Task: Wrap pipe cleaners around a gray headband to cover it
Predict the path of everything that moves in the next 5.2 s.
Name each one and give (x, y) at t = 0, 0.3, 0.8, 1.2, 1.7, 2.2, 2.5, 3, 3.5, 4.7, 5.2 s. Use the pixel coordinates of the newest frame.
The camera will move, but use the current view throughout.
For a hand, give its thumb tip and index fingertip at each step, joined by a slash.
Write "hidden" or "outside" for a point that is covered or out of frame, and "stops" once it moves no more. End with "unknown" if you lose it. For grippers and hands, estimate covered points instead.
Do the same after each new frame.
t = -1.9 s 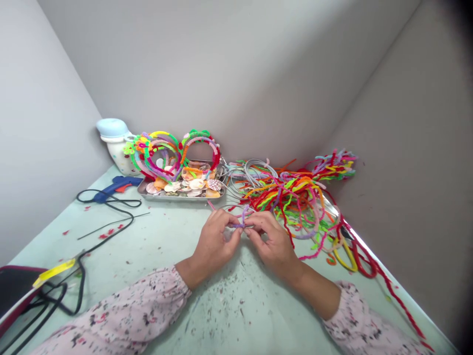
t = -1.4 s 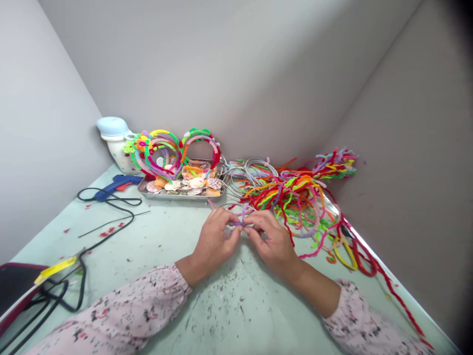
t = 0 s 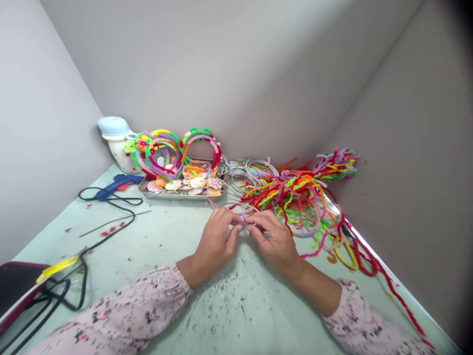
light purple pipe cleaner: (242, 222) (242, 222) (243, 224) (243, 225) (243, 225) (243, 226) stops
right hand: (251, 226)/(244, 221) (250, 227)/(244, 221) (251, 226)/(246, 225) (251, 226)/(247, 230) (250, 226)/(246, 230) (250, 225)/(248, 232) (252, 224)/(249, 222) (252, 226)/(247, 228) (250, 227)/(246, 229) (251, 227)/(246, 225) (249, 229)/(245, 224)

